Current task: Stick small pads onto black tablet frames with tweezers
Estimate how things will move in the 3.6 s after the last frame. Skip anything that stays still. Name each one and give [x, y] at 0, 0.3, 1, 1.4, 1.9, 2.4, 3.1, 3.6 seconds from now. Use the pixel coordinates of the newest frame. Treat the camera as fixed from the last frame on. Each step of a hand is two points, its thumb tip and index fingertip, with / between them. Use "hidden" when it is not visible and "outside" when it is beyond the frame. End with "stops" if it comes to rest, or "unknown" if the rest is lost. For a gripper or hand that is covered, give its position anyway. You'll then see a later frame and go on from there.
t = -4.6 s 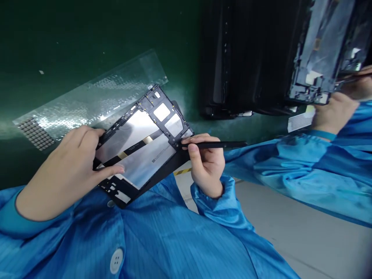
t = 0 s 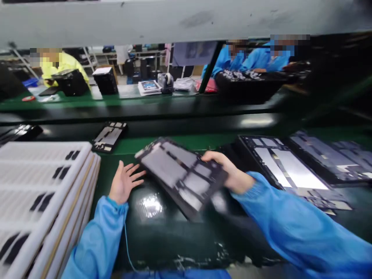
black tweezers: hidden hidden [152, 191] [151, 190] [185, 220] [186, 241] [151, 193] [191, 230]
black tablet frame: [179, 172] [211, 264] [187, 256] stops
left hand: [135, 165]/[140, 165] [175, 237]/[170, 221] [148, 196]/[143, 197] [141, 195]/[138, 195] [146, 198]/[141, 199] [152, 203]/[144, 199] [146, 205]/[143, 199] [152, 202]/[144, 197]

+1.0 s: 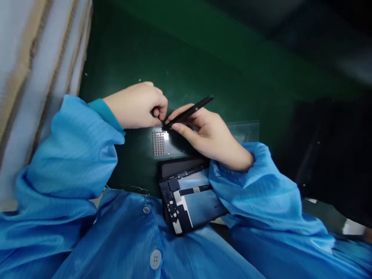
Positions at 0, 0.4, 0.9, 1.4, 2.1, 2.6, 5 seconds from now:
black tweezers: [189, 112] [188, 110] [237, 174] [218, 193] [189, 114] [234, 186] [248, 141]
left hand: [172, 117]/[157, 117] [165, 110]/[150, 111] [166, 119]/[154, 118] [193, 130]/[158, 120] [160, 127]/[157, 119] [184, 129]/[158, 117] unknown
right hand: [168, 124]/[166, 120] [165, 127]/[165, 121] [208, 171]/[212, 163] [192, 187]/[195, 179] [166, 132]/[167, 127] [210, 183]/[214, 177] [210, 148]/[212, 142]

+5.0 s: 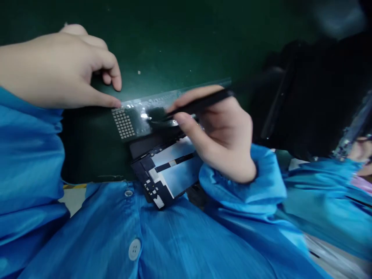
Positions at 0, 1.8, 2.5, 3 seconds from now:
black tweezers: [209, 100] [155, 87] [141, 87] [269, 163]
right hand: [172, 118]/[172, 109] [132, 120]/[131, 115] [123, 125]/[128, 110] [243, 160]/[245, 156]

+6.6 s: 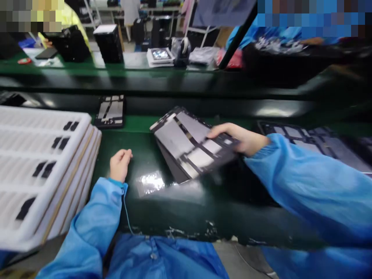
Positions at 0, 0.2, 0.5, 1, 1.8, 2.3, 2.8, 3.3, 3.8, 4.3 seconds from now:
black tweezers: hidden [214, 172] [186, 172] [153, 180] [153, 175] [167, 204] [154, 181] [153, 181] [173, 200] [160, 180]
black tablet frame: hidden [206, 213] [177, 217] stops
left hand: [134, 151]/[131, 150] [134, 157]/[132, 156] [147, 170]/[142, 170] [139, 179]/[138, 179] [139, 180]/[138, 181] [141, 180]/[137, 179] stops

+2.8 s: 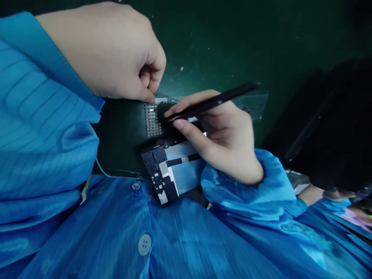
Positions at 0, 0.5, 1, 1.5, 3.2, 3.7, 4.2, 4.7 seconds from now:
black tweezers: [209, 103] [198, 104] [232, 155] [239, 105] [241, 116] [210, 107] [287, 129] [241, 113]
right hand: [171, 124]/[172, 116] [167, 123]/[167, 117] [193, 150]/[200, 144] [180, 131]/[183, 121] [193, 132]/[193, 125] [175, 127]/[174, 124] [243, 124]/[250, 121] [193, 130]/[191, 123]

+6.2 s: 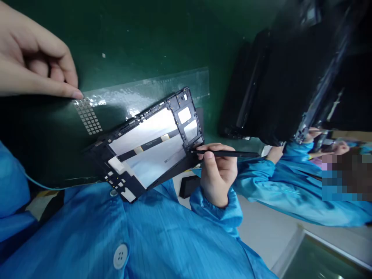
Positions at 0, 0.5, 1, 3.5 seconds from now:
black tweezers: [227, 153] [227, 152] hidden [297, 18]
black tablet frame: hidden hidden [363, 77] [178, 114]
right hand: [203, 153]/[211, 149] [200, 153]/[205, 148] [166, 193]/[165, 185] [233, 89]/[212, 81]

